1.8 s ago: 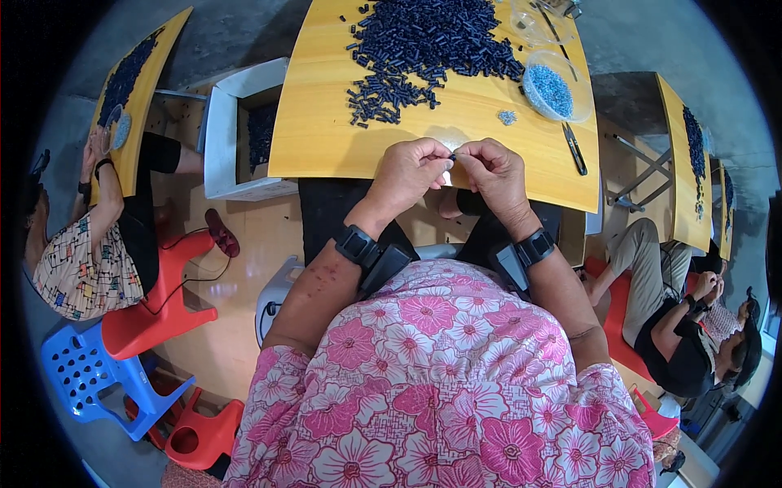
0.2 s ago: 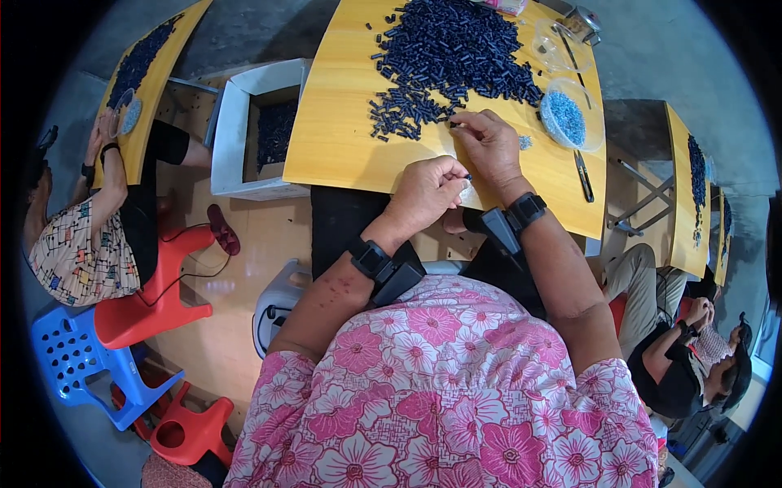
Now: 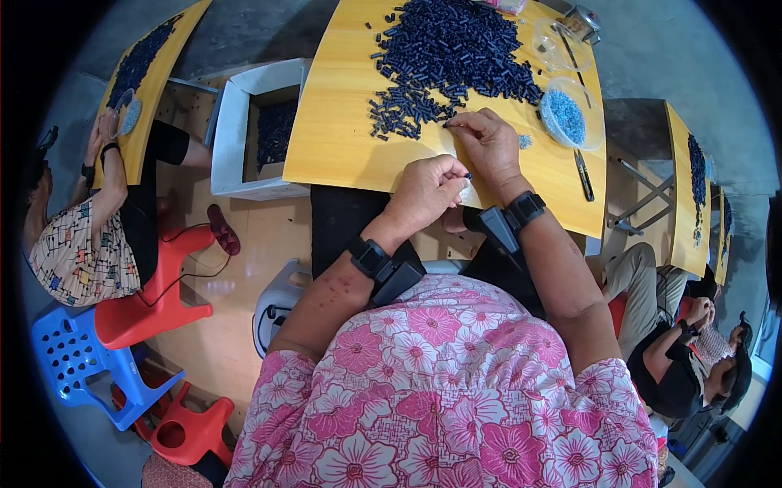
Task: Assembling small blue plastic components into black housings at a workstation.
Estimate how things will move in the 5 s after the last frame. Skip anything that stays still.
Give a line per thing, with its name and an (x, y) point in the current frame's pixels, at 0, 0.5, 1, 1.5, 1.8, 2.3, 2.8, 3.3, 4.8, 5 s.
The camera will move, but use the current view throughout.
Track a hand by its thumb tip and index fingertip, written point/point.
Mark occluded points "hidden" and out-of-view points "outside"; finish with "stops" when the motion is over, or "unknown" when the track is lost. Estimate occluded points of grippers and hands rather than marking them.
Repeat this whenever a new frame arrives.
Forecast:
small black plastic tube: (447, 126) (453, 125) (466, 143) (474, 147) (478, 150) (485, 154) (478, 162) (478, 161) (472, 165) (472, 165)
right hand: (459, 130)/(452, 124) (461, 129)/(456, 122) (470, 147)/(469, 141) (474, 158)/(467, 146) (475, 159)/(468, 150) (490, 152)/(482, 147) (483, 159)/(479, 152) (483, 160)/(481, 153) (477, 164)/(474, 157) (477, 165)/(473, 159)

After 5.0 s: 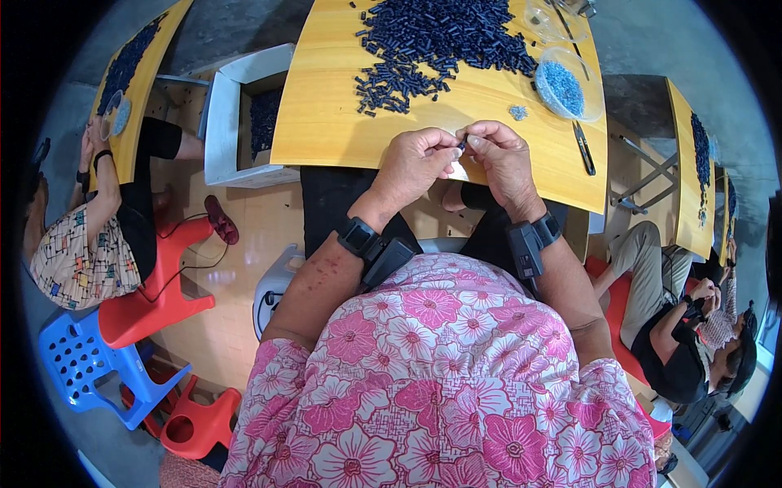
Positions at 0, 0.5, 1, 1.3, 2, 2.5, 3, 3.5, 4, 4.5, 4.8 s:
right hand: (471, 138)/(467, 131) (467, 145)/(463, 135) (467, 147)/(459, 132) (473, 141)/(461, 130) (465, 133)/(455, 134) (463, 136)/(456, 138) (462, 133)/(454, 153) (464, 135)/(452, 149) (448, 170)/(447, 146) (454, 162)/(450, 148) (456, 157)/(450, 147)

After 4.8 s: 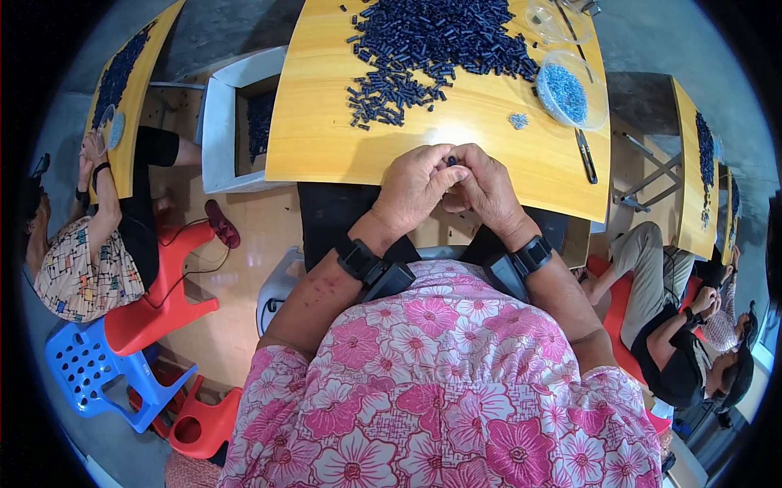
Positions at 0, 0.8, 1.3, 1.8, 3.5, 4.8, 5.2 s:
right hand: (456, 167)/(450, 155) (626, 220)/(627, 214) (611, 194)/(614, 184) (466, 109)/(459, 93) (462, 85)/(465, 77) (462, 81)/(456, 72) (451, 82)/(443, 68)

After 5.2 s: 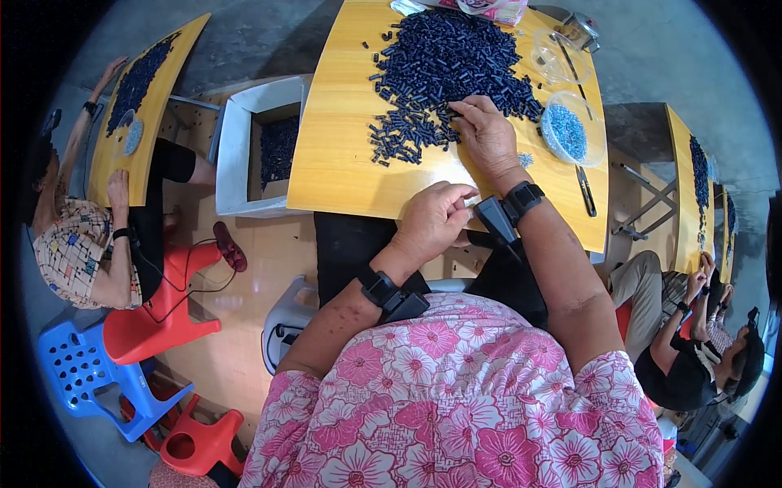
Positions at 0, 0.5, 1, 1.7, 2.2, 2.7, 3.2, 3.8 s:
small bunch of black housings: (455, 113) (461, 121) (471, 148) (473, 156) stops
left hand: (465, 213)/(473, 195) (465, 213)/(472, 194) (463, 210)/(469, 193) (423, 169)/(398, 118) (430, 179)/(409, 125) (435, 186)/(418, 135) stops
right hand: (460, 123)/(454, 109) (467, 128)/(458, 119) (478, 158)/(471, 148) (479, 164)/(471, 156) (480, 163)/(474, 151) (490, 169)/(487, 154) (490, 170)/(485, 164) (486, 170)/(483, 158)

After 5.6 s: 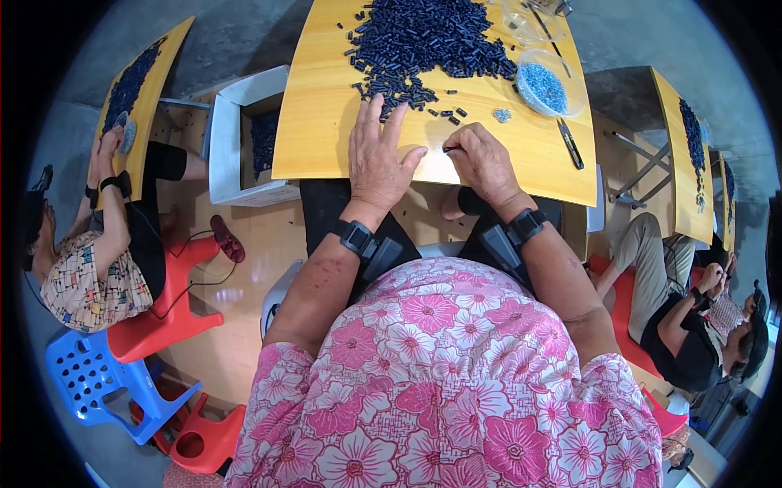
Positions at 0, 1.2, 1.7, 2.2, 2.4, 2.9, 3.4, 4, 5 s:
small black housing: (448, 149) (463, 141) (452, 146) (449, 149) (449, 148) (447, 152) (445, 156) stops
left hand: (420, 151)/(404, 106) (441, 156)/(440, 139) (446, 155)/(444, 147) (449, 156)/(444, 150) (450, 157)/(443, 153) (449, 160)/(441, 161) (444, 163)/(440, 156) stops
right hand: (455, 150)/(451, 148) (462, 153)/(459, 142) (457, 152)/(453, 148) (456, 154)/(451, 150) (456, 154)/(448, 144) (453, 157)/(443, 154) (453, 157)/(447, 154) (518, 129)/(517, 122) (517, 126)/(520, 119)

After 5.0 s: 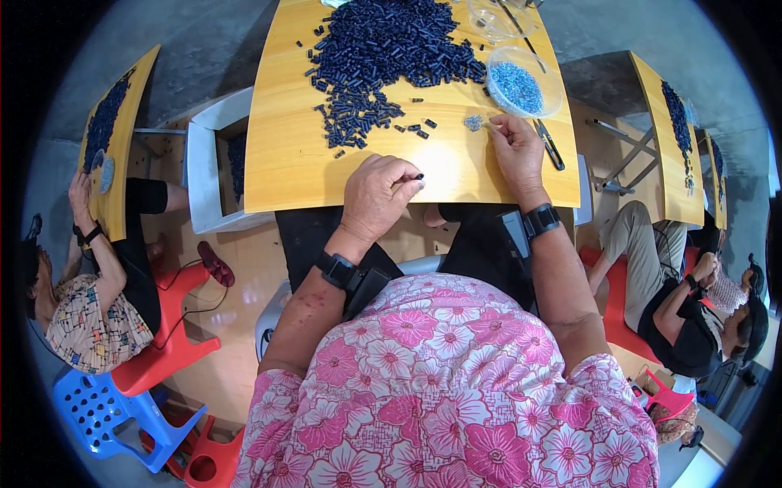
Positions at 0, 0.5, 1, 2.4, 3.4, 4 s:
right hand: (492, 130)/(494, 123) (493, 130)/(490, 127) (495, 145)/(494, 144) (467, 146)/(459, 139) (431, 172)/(423, 164) (425, 168)/(417, 167)

